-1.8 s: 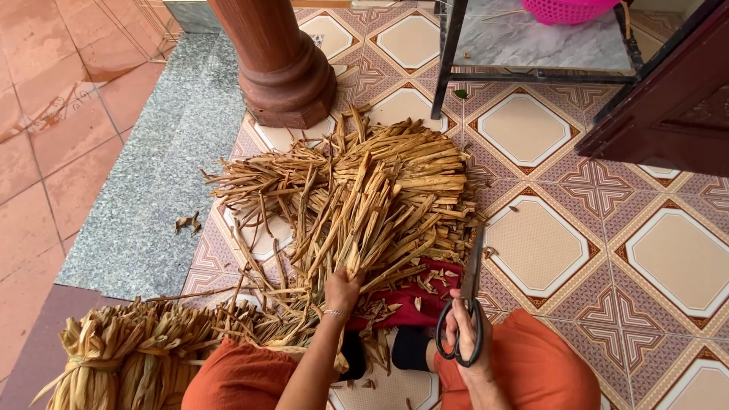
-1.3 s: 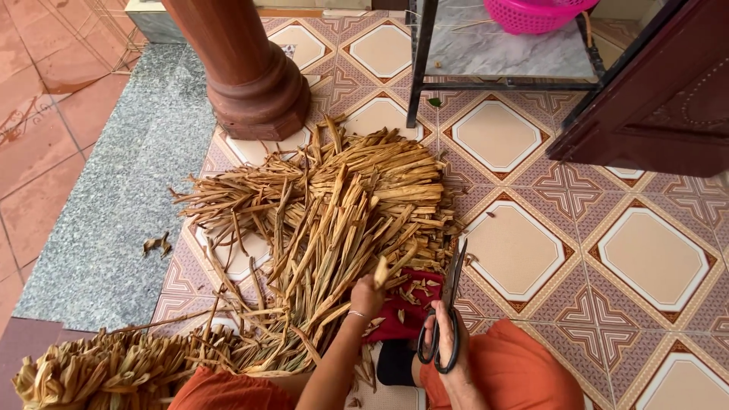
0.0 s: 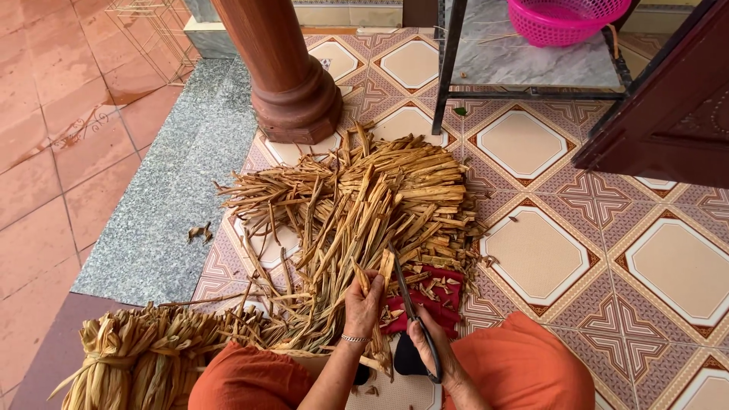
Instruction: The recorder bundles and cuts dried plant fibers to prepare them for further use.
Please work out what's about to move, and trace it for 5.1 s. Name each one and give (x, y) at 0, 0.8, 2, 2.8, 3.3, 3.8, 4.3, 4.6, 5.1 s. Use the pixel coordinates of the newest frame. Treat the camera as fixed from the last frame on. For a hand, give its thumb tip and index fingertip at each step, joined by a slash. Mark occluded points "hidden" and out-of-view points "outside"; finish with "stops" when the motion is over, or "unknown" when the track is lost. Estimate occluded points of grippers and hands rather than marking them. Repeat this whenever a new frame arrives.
large black scissors: (412, 319) (433, 309) (433, 299) (435, 303) (444, 300) (427, 295) (427, 306) (416, 314) (418, 312)
left hand: (381, 277)/(383, 278) (362, 270)/(368, 277) (377, 274)/(381, 278) (377, 264)/(377, 260) (393, 300)/(392, 290) (384, 288)/(392, 279) (384, 293)/(390, 285) (393, 271)/(396, 268) (388, 274)/(393, 277)
right hand: (414, 318)/(403, 306) (427, 311)/(418, 313) (434, 301)/(423, 305) (428, 308)/(421, 302) (444, 292)/(431, 295) (430, 295)/(419, 295) (421, 307)/(424, 292) (408, 319)/(421, 297) (412, 312)/(412, 311)

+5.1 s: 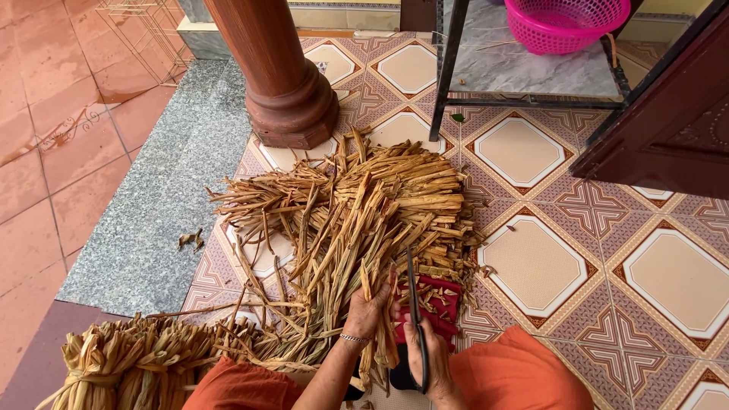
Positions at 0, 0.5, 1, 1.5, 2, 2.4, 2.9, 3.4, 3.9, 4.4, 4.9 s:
large black scissors: (416, 323) (428, 312) (425, 308) (426, 310) (427, 310) (431, 305) (421, 305) (428, 307) (419, 315) (418, 315) (402, 294)
handful of dried fiber strips: (371, 310) (349, 270) (364, 275) (375, 305) (366, 302) (344, 276) (359, 282) (373, 305) (375, 301) (353, 312) (352, 309)
left hand: (386, 284)/(391, 287) (359, 245)/(351, 246) (380, 255)/(379, 254) (399, 293)/(401, 290) (374, 273)/(379, 269) (349, 253)/(347, 259) (375, 262)/(377, 261) (393, 301)/(392, 300) (391, 275)/(395, 275) (370, 287)/(370, 293) (363, 281)/(364, 280)
right hand: (410, 324)/(410, 322) (426, 309)/(416, 313) (424, 314)/(418, 307) (423, 313)/(424, 299) (421, 316)/(416, 320) (431, 303)/(420, 306) (422, 308)/(414, 317) (423, 311)/(423, 317) (415, 315)/(413, 324) (402, 310)/(412, 313) (385, 306)/(395, 291)

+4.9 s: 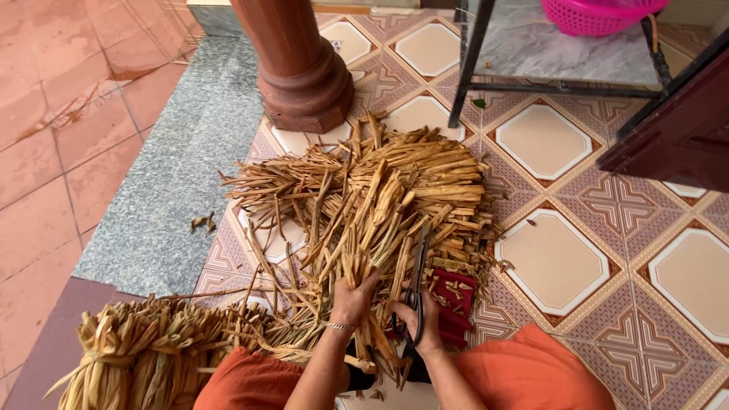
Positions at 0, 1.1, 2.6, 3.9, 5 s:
large black scissors: (415, 290) (404, 310) (432, 293) (419, 315) (441, 299)
handful of dried fiber strips: (362, 305) (359, 310) (371, 313) (377, 318) (379, 265)
left hand: (375, 276)/(376, 276) (380, 283)/(383, 279) (397, 303)/(393, 291) (392, 294)/(392, 287) (382, 251)/(376, 252)
right hand: (397, 302)/(407, 287) (400, 315)/(400, 318) (411, 296)/(424, 277) (415, 323)/(414, 302) (439, 295)/(427, 299)

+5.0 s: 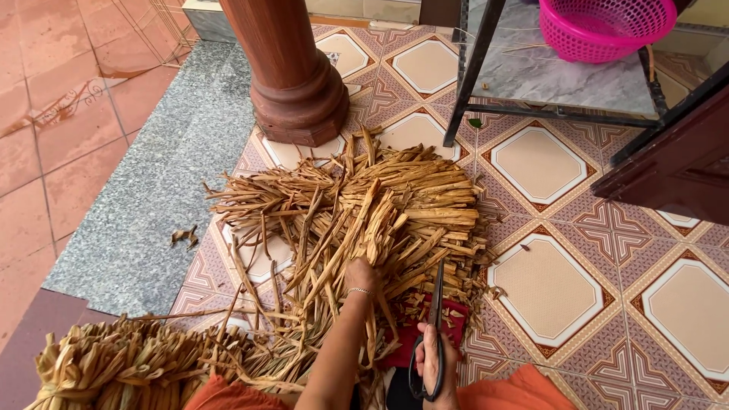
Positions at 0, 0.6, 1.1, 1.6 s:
large black scissors: (434, 330) (415, 334) (416, 337) (433, 332)
handful of dried fiber strips: (370, 287) (370, 325) (368, 328) (373, 299)
left hand: (374, 273)/(368, 273) (389, 304)/(386, 302) (384, 310)/(384, 301) (383, 288)/(373, 285)
right hand: (433, 327)/(419, 328) (415, 332)/(408, 345) (412, 335)/(409, 345) (436, 327)/(422, 330)

